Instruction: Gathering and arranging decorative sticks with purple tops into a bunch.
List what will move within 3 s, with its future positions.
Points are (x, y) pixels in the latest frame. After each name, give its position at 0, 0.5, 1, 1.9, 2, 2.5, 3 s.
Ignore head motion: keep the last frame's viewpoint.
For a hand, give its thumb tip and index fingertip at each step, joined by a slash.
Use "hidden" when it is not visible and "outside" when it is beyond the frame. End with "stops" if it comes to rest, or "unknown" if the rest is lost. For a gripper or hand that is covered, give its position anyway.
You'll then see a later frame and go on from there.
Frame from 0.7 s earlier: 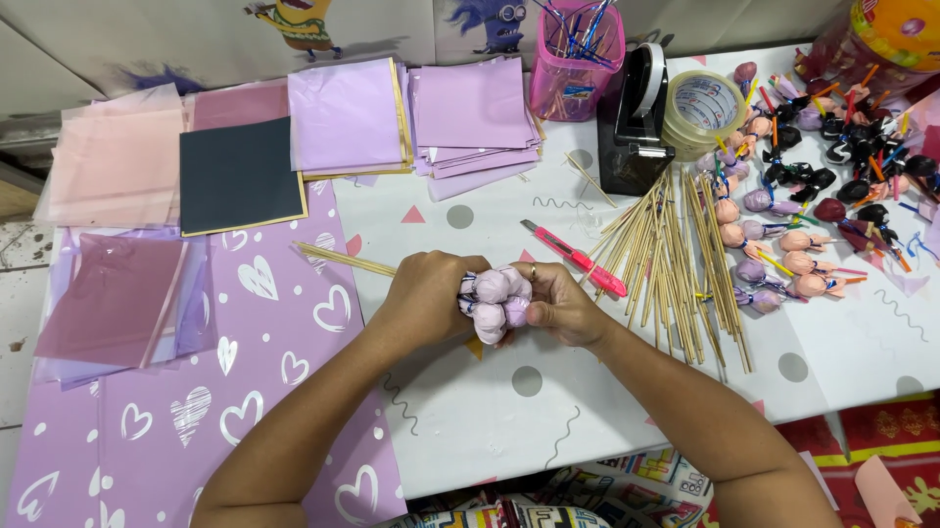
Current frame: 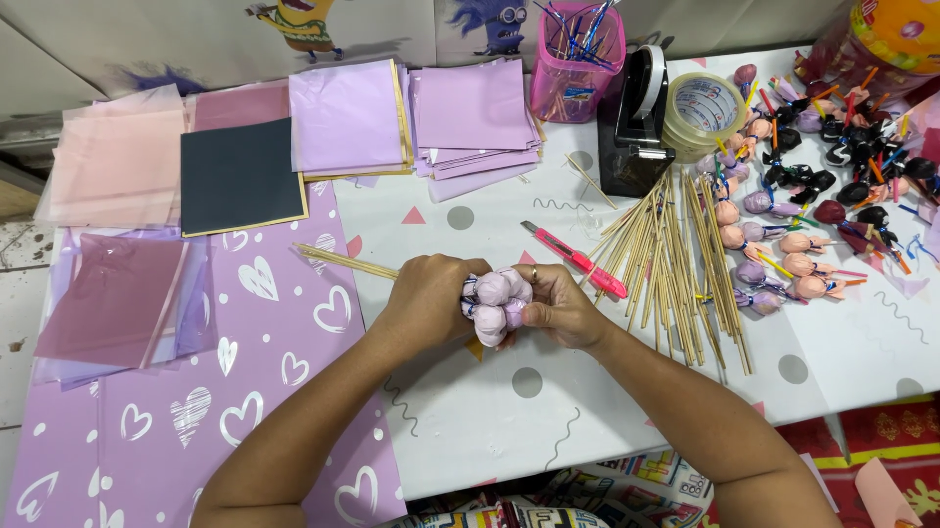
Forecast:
bunch of wooden sticks with purple tops: (461, 290) (461, 290) (459, 291) (472, 253) (482, 246) (566, 228) (557, 222)
left hand: (469, 321)/(487, 280) (471, 319)/(489, 282) (467, 317)/(488, 281) (470, 270)/(475, 238) (470, 265)/(472, 237) (516, 284)/(519, 293) (465, 238)/(464, 224)
right hand: (519, 316)/(494, 301) (515, 316)/(495, 303) (517, 317)/(494, 301) (560, 252)/(522, 258) (590, 227)/(542, 241) (534, 240)/(519, 231) (571, 213)/(531, 220)

